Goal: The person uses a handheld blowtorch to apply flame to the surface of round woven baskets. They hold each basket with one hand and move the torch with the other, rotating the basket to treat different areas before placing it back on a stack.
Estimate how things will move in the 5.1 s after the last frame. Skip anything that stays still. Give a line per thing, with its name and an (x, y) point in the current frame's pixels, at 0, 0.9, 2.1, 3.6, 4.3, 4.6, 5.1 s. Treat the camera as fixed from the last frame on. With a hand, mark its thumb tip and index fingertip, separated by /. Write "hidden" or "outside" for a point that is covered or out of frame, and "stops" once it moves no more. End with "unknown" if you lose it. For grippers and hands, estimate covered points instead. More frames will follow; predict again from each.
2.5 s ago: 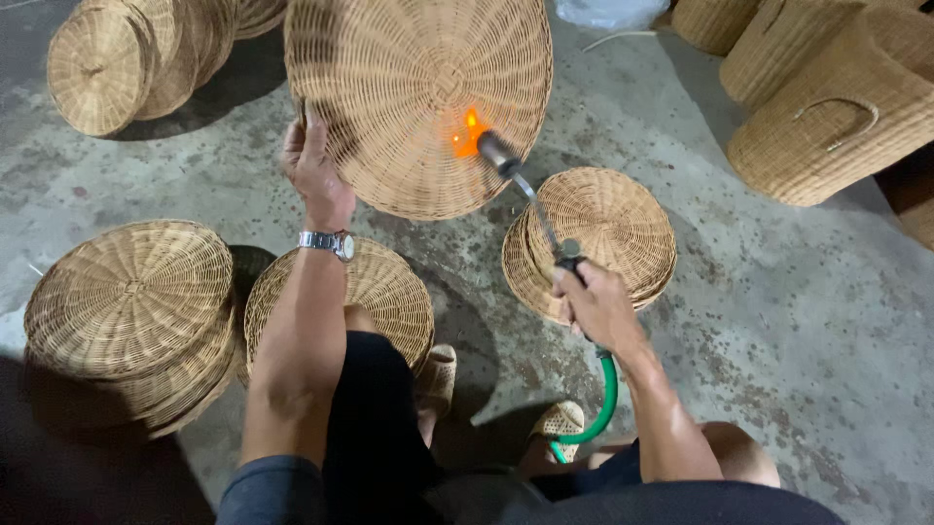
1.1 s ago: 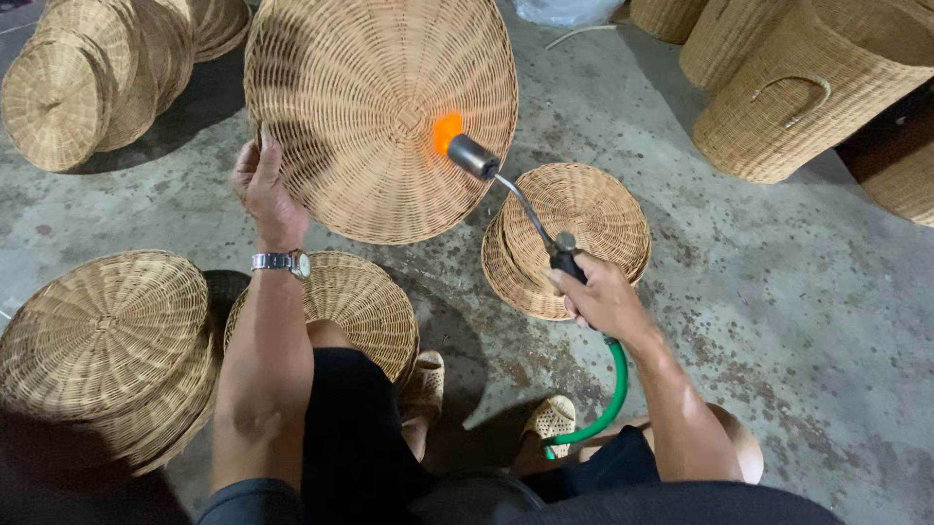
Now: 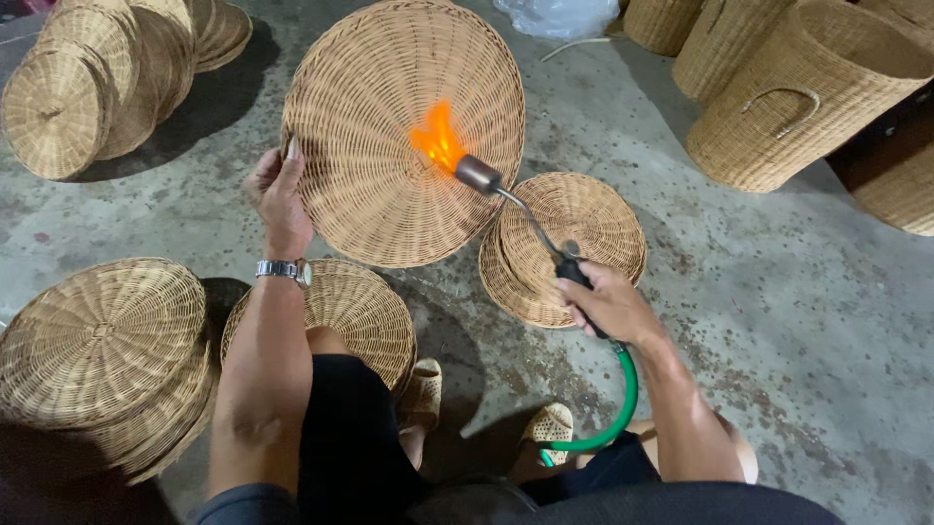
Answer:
blowtorch with green hose: (537, 229) (582, 171) (469, 203) (493, 185) (591, 237) (630, 243) (656, 246)
round woven basket tray: (407, 143) (424, 167) (429, 160) (445, 173) (413, 211) (431, 255) (421, 230)
left hand: (293, 155)/(296, 150) (320, 163)/(323, 169) (335, 154)/(343, 165) (345, 162)/(350, 156) (365, 176)/(361, 163) (422, 247)/(423, 215) (392, 204)/(389, 200)
right hand: (558, 284)/(564, 298) (585, 227)/(591, 244) (492, 265)/(510, 279) (517, 250)/(529, 260) (595, 289)/(599, 306) (624, 291)/(624, 304) (645, 297)/(641, 308)

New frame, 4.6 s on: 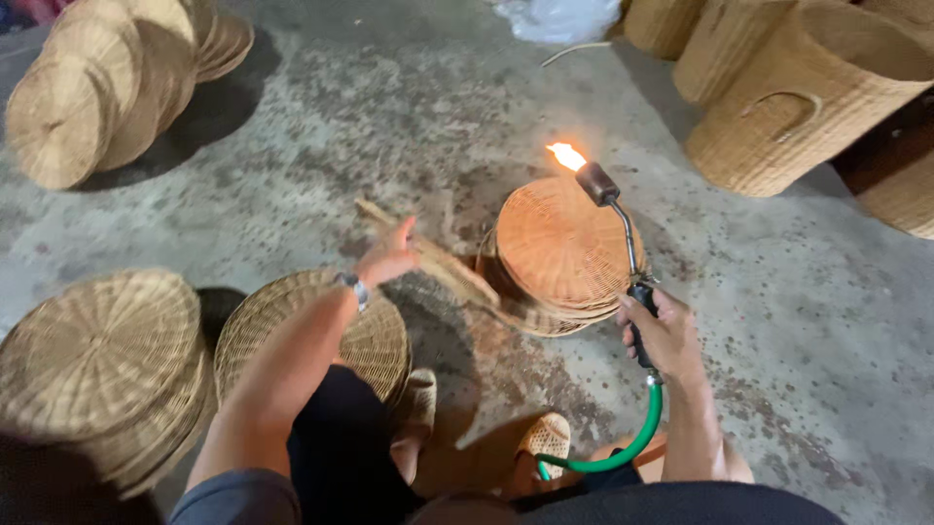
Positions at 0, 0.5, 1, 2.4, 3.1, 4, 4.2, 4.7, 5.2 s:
blowtorch with green hose: (630, 248) (658, 251) (508, 228) (523, 200) (467, 217) (473, 272) (512, 243) (514, 262) (534, 212)
round woven basket tray: (432, 258) (422, 233) (457, 190) (439, 165) (426, 142) (358, 91) (354, 100) (363, 96) (384, 106)
left hand: (423, 250)/(424, 218) (393, 207)/(390, 203) (366, 166)/(369, 175) (326, 159)/(339, 167) (316, 162)/(329, 163) (246, 153)/(261, 157) (240, 158)/(257, 162) (240, 156)/(256, 156) (257, 157)/(271, 162)
right hand: (624, 297)/(625, 310) (646, 303)/(642, 314) (518, 288)/(530, 304) (533, 264)/(534, 274) (479, 281)/(492, 298) (498, 332)/(507, 347) (516, 299)/(525, 316) (532, 324)/(536, 338) (533, 268)/(538, 284)

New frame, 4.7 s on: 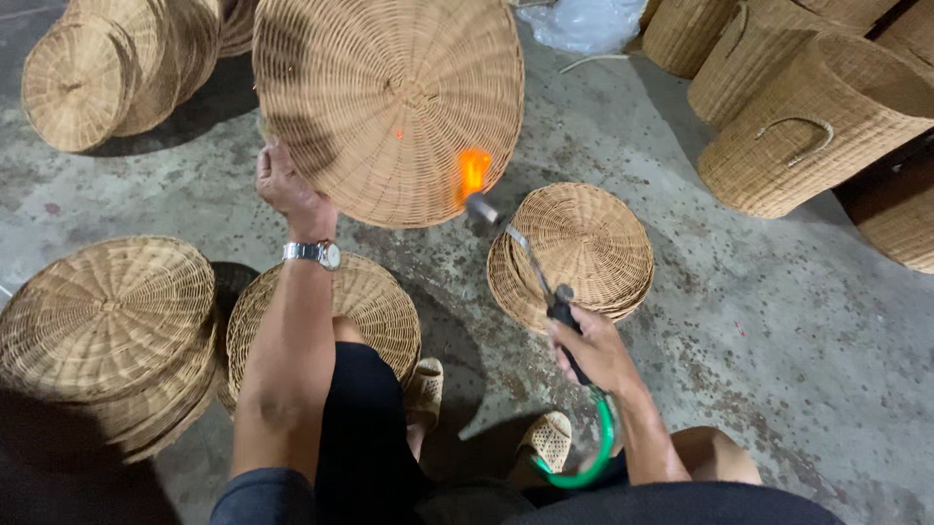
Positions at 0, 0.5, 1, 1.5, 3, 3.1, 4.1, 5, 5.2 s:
blowtorch with green hose: (534, 264) (558, 217) (585, 231) (580, 223) (502, 185) (492, 194) (501, 262) (529, 186) (557, 271)
round woven basket tray: (395, 90) (416, 102) (426, 111) (438, 128) (459, 149) (454, 141) (412, 93) (476, 132) (470, 124)
left hand: (269, 140)/(284, 142) (286, 143)/(299, 149) (289, 143)/(303, 155) (305, 140)/(317, 146) (354, 148)/(363, 156) (348, 148)/(356, 153) (293, 134)/(305, 136) (362, 147)/(370, 151) (356, 150)/(365, 150)
right hand: (550, 326)/(552, 340) (554, 271)/(557, 287) (584, 283)/(584, 298) (583, 271)/(583, 287) (516, 249)/(526, 263) (517, 261)/(521, 275) (528, 322)/(537, 336) (558, 255)/(561, 264) (585, 325)/(589, 334)

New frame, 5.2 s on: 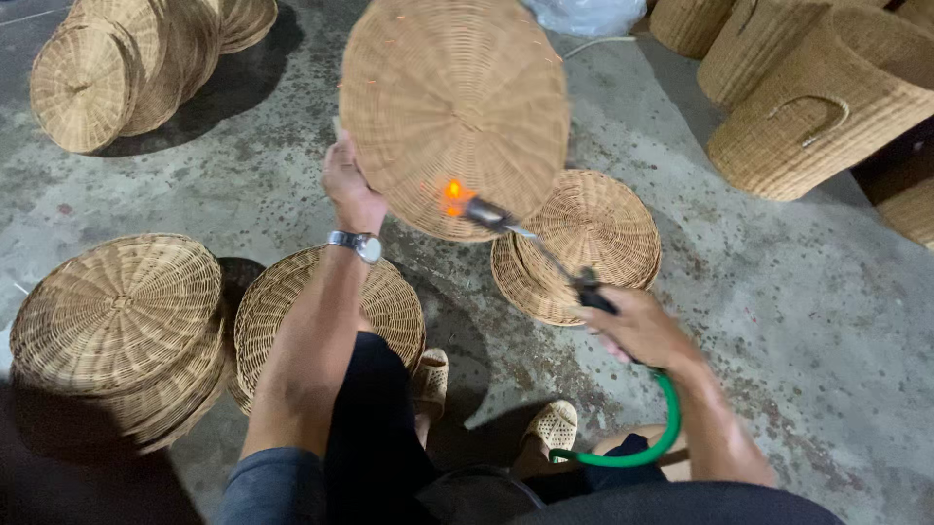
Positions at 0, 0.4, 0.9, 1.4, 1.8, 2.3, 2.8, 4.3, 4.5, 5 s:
blowtorch with green hose: (552, 258) (713, 232) (731, 246) (678, 231) (644, 206) (619, 220) (639, 235) (544, 271) (562, 261) (578, 237)
round woven basket tray: (457, 112) (502, 134) (580, 234) stops
round woven basket tray: (365, 309) (365, 309) (365, 309) (365, 309) (297, 328) (313, 261) (464, 134) (425, 106) (424, 108) (432, 114)
left hand: (343, 145)/(352, 144) (398, 163)/(414, 149) (434, 222)/(431, 228) (265, 369)/(215, 355) (259, 383)/(234, 388) (277, 263)/(268, 261) (359, 136)/(360, 139) (303, 140)/(305, 142) (300, 140)/(304, 142) (308, 143)/(311, 144)
right hand: (581, 311)/(586, 320) (693, 282)/(692, 298) (709, 296)/(710, 310) (667, 278)/(671, 288) (643, 265)/(650, 278) (619, 272)/(623, 286) (629, 284)/(630, 301) (566, 330)/(569, 335) (583, 321)/(594, 331) (592, 301)/(598, 295)

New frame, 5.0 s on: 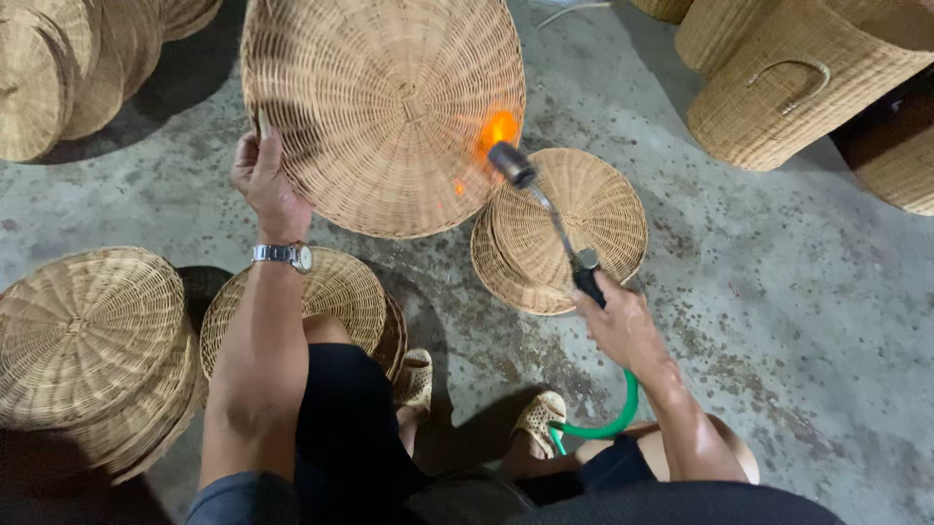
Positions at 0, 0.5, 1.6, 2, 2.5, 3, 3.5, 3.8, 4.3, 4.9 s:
blowtorch with green hose: (559, 227) (560, 231) (589, 220) (598, 200) (562, 212) (571, 192) (595, 192) (578, 162) (512, 164) (506, 198)
round woven basket tray: (390, 102) (397, 106) (414, 127) (417, 140) (422, 154) (427, 167) (429, 174) (429, 179) (432, 178) (435, 164)
left hand: (268, 135)/(272, 135) (269, 131)/(271, 130) (292, 133)/(294, 129) (301, 139)/(302, 148) (321, 140)/(321, 158) (334, 147)/(332, 162) (342, 146)/(340, 165) (346, 149)/(348, 155) (358, 146)/(361, 154) (350, 142)/(358, 148)
right hand: (574, 294)/(581, 287) (582, 292)/(581, 285) (600, 270)/(607, 289) (608, 255)/(612, 270) (581, 262)/(586, 278) (590, 250)/(587, 255) (600, 238)/(607, 253) (591, 225)/(598, 241) (540, 233)/(545, 243) (530, 263)/(533, 267)

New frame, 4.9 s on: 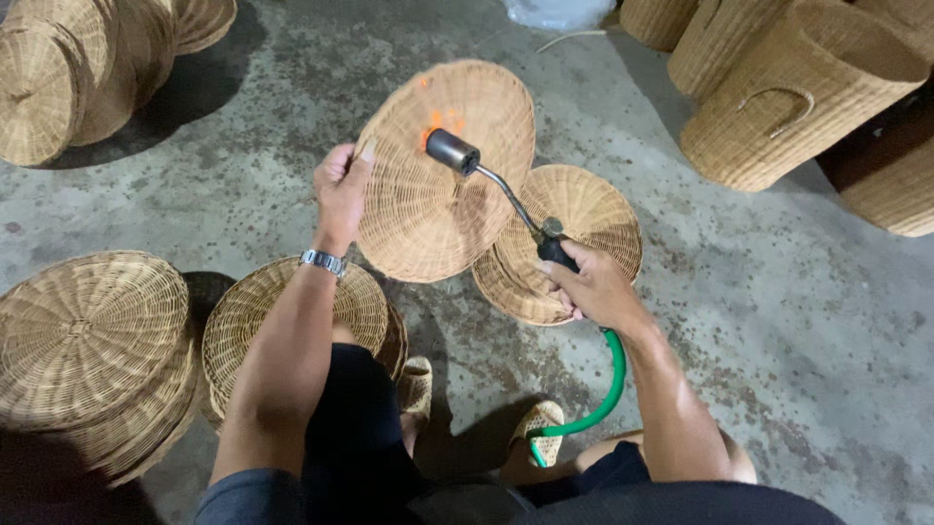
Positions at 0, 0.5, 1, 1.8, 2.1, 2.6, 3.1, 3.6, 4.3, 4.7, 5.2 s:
blowtorch with green hose: (518, 206) (539, 216) (534, 256) (628, 174) (643, 140) (687, 111) (621, 137) (583, 189) (516, 235) (521, 211) (578, 179)
round woven basket tray: (445, 174) (439, 130) (395, 90) (431, 88) (468, 100) (496, 178) (501, 247) (446, 191) (437, 154) stops
left hand: (367, 150)/(374, 156) (334, 140)/(342, 140) (285, 130)/(294, 130) (297, 133)/(304, 125) (321, 136)/(328, 128) (337, 150)/(362, 145) (433, 193)/(417, 207) (375, 159)/(374, 171) (340, 149)/(337, 177) (343, 144)/(339, 173) (338, 151)/(342, 172)
right hand: (541, 267)/(543, 272) (545, 279)/(551, 285) (552, 320)/(546, 306) (595, 226)/(593, 233) (599, 192)/(599, 194) (622, 192)/(642, 171) (594, 223)/(612, 204) (591, 248)/(592, 269) (538, 296)/(542, 308) (536, 270)/(541, 285) (578, 231)/(593, 250)

